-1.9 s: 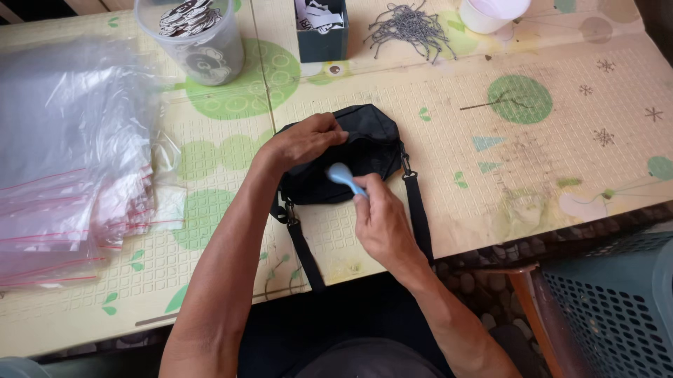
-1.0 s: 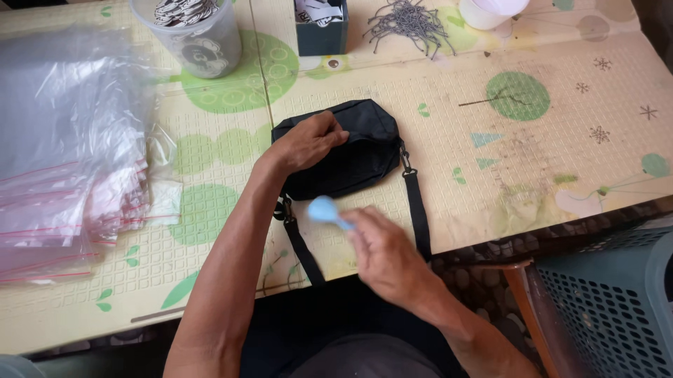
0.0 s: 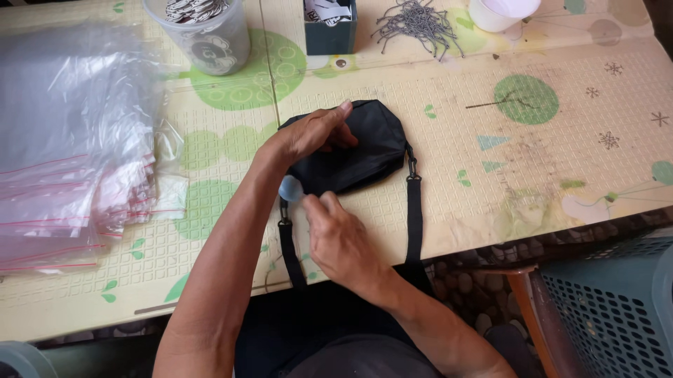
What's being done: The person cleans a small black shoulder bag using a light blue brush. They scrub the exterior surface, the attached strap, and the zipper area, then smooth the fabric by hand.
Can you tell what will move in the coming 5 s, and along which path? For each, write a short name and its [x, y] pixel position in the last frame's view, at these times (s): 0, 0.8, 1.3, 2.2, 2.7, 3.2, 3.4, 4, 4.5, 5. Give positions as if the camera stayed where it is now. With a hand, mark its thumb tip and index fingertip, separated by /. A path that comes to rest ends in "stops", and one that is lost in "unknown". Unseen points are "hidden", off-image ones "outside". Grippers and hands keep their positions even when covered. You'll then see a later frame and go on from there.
light blue brush: [297, 194] [372, 162] [456, 146] [444, 153] [303, 162] [292, 160] [296, 170] [290, 165] [411, 157] [474, 133]
left hand: [351, 99]/[356, 141] [317, 186]/[306, 185] [402, 179]/[398, 146] [287, 158]/[294, 155] [291, 150]/[296, 136] [292, 146]/[300, 138] [296, 151]/[301, 135] [296, 146]/[296, 138] [314, 157]/[315, 132] [423, 170]/[406, 155]
right hand: [313, 218]/[302, 210] [386, 180]/[377, 163] [459, 162]/[463, 143] [451, 169]/[448, 153] [316, 175]/[303, 161] [305, 171]/[293, 158] [315, 177]/[300, 169] [304, 174]/[292, 166] [436, 175]/[425, 154] [476, 153]/[478, 135]

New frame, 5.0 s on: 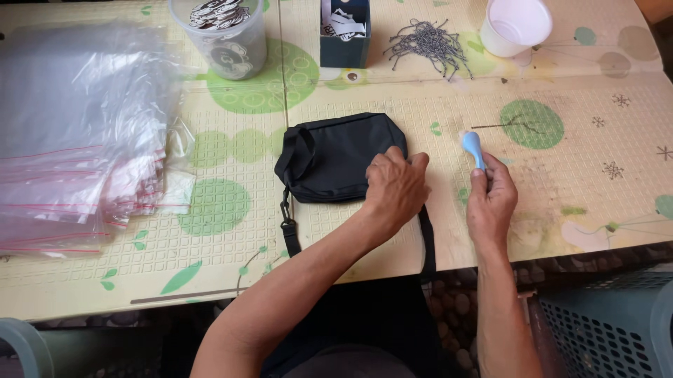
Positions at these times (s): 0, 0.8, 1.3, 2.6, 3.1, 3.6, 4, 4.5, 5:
small black shoulder bag: [343, 158] [449, 102] [342, 185] [347, 151] [345, 151] [341, 152] [343, 153] [349, 161] [345, 161]
light blue brush: [475, 152] [435, 178] [409, 194] [407, 124] [347, 125] [300, 128] [309, 143] [340, 130] [354, 204]
left hand: [424, 185]/[408, 169] [344, 127]/[341, 84] [286, 210]/[274, 192] [304, 172]/[298, 158] [318, 180]/[287, 146] [326, 192]/[280, 138] [276, 151]/[287, 145] [298, 164]/[288, 155] [288, 165]/[298, 150]
right hand: [476, 172]/[479, 155] [491, 181]/[478, 178] [397, 216]/[413, 211] [413, 136]/[418, 137] [358, 128]/[345, 119] [317, 130]/[302, 128] [332, 142]/[315, 141] [351, 129]/[339, 130] [363, 193]/[345, 197]

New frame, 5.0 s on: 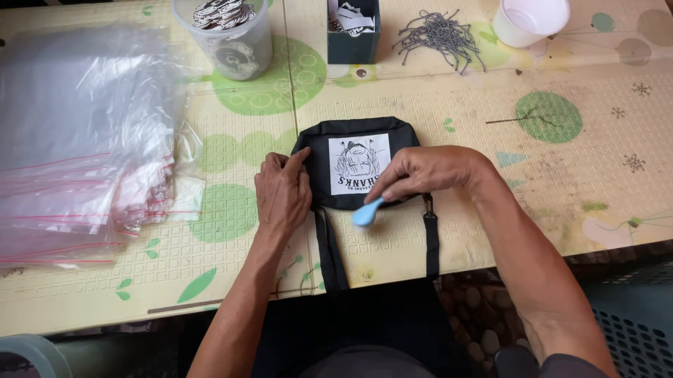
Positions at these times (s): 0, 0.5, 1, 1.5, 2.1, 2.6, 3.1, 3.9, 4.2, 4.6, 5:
light blue brush: [371, 209] [378, 134] [379, 140] [396, 163] [422, 182] [418, 179] [321, 189] [403, 188] [383, 200] [501, 202] [456, 208]
left hand: [300, 169]/[309, 153] [340, 180]/[309, 149] [346, 185]/[308, 149] [346, 185]/[307, 149] [347, 184]/[308, 149] [346, 185]/[307, 149] [288, 152]/[308, 152] [320, 169]/[306, 151] [321, 169]/[307, 152] [364, 197]/[352, 177] [356, 189]/[354, 190]
right hand: [380, 198]/[361, 202] [390, 137]/[379, 134] [387, 144]/[376, 141] [411, 160]/[398, 161] [439, 173]/[424, 177] [438, 169]/[420, 174] [329, 192]/[315, 186] [419, 213]/[407, 194] [399, 224]/[386, 203] [499, 222]/[505, 202] [462, 234]/[462, 209]

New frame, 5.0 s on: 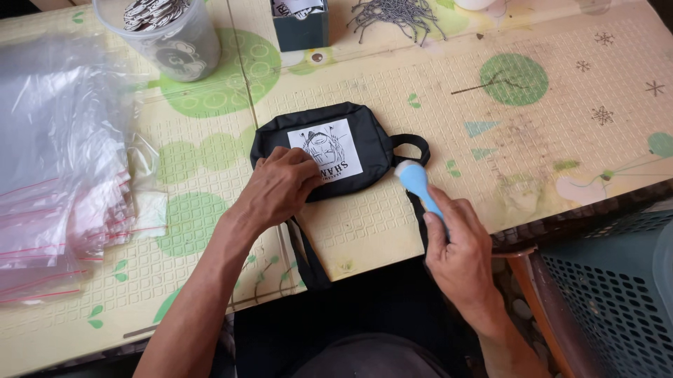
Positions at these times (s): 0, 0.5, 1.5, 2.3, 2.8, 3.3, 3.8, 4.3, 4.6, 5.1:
light blue brush: [420, 188] [393, 198] [345, 213] [277, 190] [388, 175] [395, 199] [357, 214] [447, 149] [464, 149] [408, 143]
left hand: [319, 181]/[318, 183] [327, 174]/[326, 179] [320, 137]/[311, 145] [320, 131]/[311, 142] [319, 136]/[311, 150] [325, 141]/[315, 154] [333, 146]/[331, 172] [405, 155]/[403, 127] [399, 154]/[397, 141] [361, 150]/[371, 144]
right hand: [428, 214]/[425, 189] [405, 218]/[396, 200] [362, 226]/[345, 214] [288, 207]/[280, 195] [402, 198]/[393, 184] [407, 213]/[394, 196] [378, 225]/[359, 216] [458, 176]/[456, 154] [473, 176]/[474, 156] [422, 154]/[407, 143]

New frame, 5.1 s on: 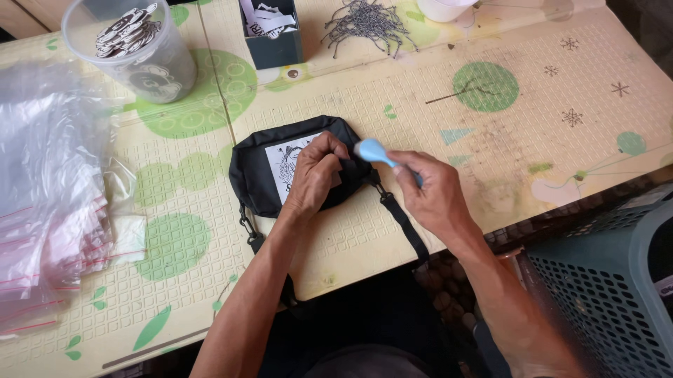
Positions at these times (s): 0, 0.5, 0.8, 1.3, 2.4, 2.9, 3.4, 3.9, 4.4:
light blue brush: [383, 156] [362, 150] [396, 147] [384, 146] [399, 132] [425, 107] [418, 122] [428, 105] [413, 123]
left hand: [339, 164]/[348, 157] [329, 162]/[343, 163] [327, 160]/[340, 162] [332, 159]/[344, 155] [370, 176]/[363, 157] [367, 174]/[363, 156] [367, 174]/[365, 157] [369, 175]/[374, 155] [371, 177]/[377, 164]
right hand: [396, 166]/[382, 156] [374, 158]/[362, 154] [412, 161]/[399, 149] [402, 159]/[392, 147] [388, 156]/[417, 144] [418, 127]/[424, 128] [412, 143]/[422, 141] [419, 141]/[436, 126] [404, 133]/[430, 137]

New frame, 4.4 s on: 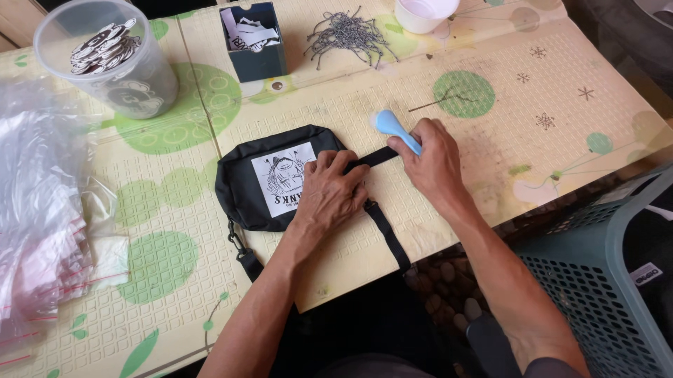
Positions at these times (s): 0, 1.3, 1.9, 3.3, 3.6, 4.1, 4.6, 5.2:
light blue brush: [399, 131] [396, 158] [371, 183] [366, 161] [400, 146] [364, 159] [344, 160] [346, 164]
left hand: [360, 185]/[366, 172] [364, 186]/[367, 173] [349, 174]/[351, 157] [352, 183]/[362, 165] [343, 167]/[344, 158] [321, 149]/[319, 151] [319, 152]/[321, 152] [322, 154]/[325, 153]
right hand: [390, 141]/[415, 145] [397, 167]/[396, 158] [382, 189]/[367, 182] [352, 177]/[370, 195] [397, 165]/[389, 184] [376, 168]/[365, 148] [353, 168]/[337, 155] [355, 172]/[341, 158]

